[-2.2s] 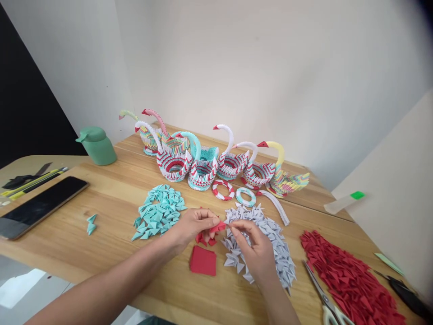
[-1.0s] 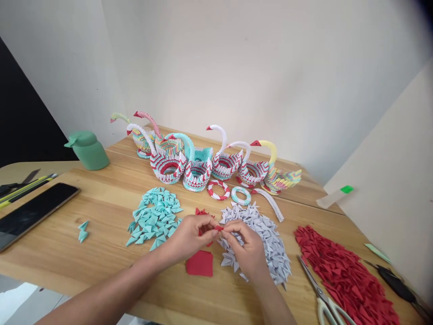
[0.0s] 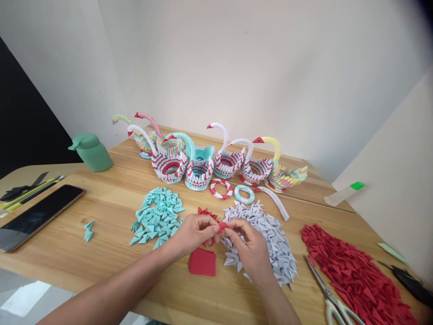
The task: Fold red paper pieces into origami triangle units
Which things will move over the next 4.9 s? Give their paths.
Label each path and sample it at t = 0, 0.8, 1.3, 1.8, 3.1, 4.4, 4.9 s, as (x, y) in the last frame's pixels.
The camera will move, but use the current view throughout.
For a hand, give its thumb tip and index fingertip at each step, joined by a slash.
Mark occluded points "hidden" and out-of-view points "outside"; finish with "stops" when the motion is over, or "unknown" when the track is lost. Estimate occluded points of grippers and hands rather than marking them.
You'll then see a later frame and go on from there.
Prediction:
right hand: (227, 228)/(225, 227) (228, 231)/(223, 232) (228, 230)/(223, 235) (228, 230)/(223, 235) (230, 228)/(224, 233) (228, 227)/(221, 220) (227, 226)/(227, 236)

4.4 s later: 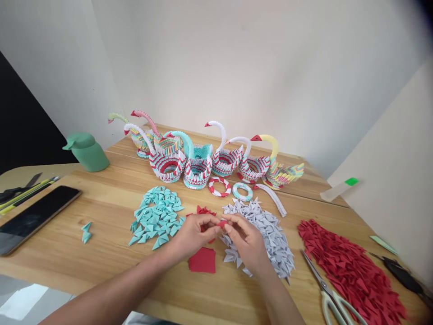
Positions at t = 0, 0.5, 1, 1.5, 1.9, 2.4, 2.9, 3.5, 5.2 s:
small folded red paper piece: (222, 224) (222, 227) (223, 230) (226, 230) (226, 234) (225, 232) (223, 222) (223, 223) (235, 218)
left hand: (222, 228)/(223, 232) (221, 229)/(218, 240) (225, 234)/(224, 238) (227, 237)/(220, 231) (220, 232)/(222, 240) (222, 230)/(219, 233) (223, 224)/(215, 230) (222, 229)/(215, 234) unknown
right hand: (227, 224)/(221, 218) (227, 223)/(226, 234) (229, 225)/(230, 238) (230, 222)/(232, 237) (228, 225)/(232, 242) (228, 226)/(230, 241) (228, 225)/(224, 232) (230, 222)/(229, 234) (239, 219)/(236, 227)

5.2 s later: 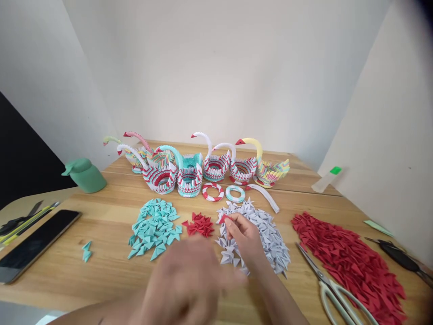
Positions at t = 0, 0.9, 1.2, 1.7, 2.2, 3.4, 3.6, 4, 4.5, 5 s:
small folded red paper piece: (223, 218) (209, 223) (205, 223) (212, 223) (214, 217) (214, 225) (215, 226) (210, 226) stops
right hand: (226, 218)/(226, 227) (213, 225)/(208, 222) (209, 226)/(205, 220) (211, 226)/(209, 221) (218, 217)/(214, 215) (215, 225)/(214, 223) (217, 226)/(216, 224) (215, 226)/(214, 226) (213, 225)/(210, 223) (216, 225)/(213, 225)

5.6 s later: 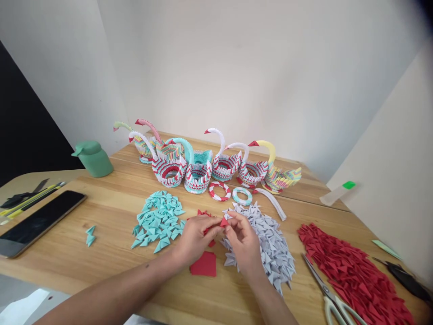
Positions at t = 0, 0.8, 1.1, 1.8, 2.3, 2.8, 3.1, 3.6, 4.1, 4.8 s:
right hand: (227, 224)/(227, 216) (224, 223)/(223, 226) (223, 224)/(222, 227) (221, 227)/(222, 230) (224, 224)/(224, 227) (225, 227)/(221, 228) (229, 227)/(223, 226) (228, 226)/(225, 226) (229, 226)/(224, 224) (228, 231)/(222, 223)

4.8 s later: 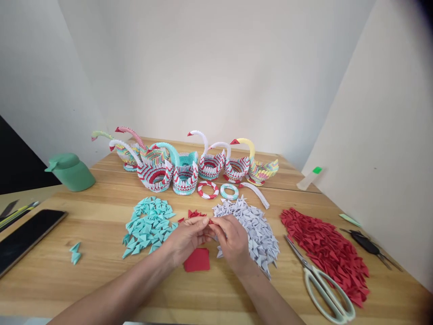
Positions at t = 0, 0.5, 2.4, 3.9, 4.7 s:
scissors with cream handles: (309, 269) (309, 269) (243, 265) (238, 260) (238, 260)
right hand: (216, 224)/(210, 218) (216, 223)/(209, 219) (253, 280)/(246, 262) (248, 274)/(242, 260) (246, 272)/(242, 261)

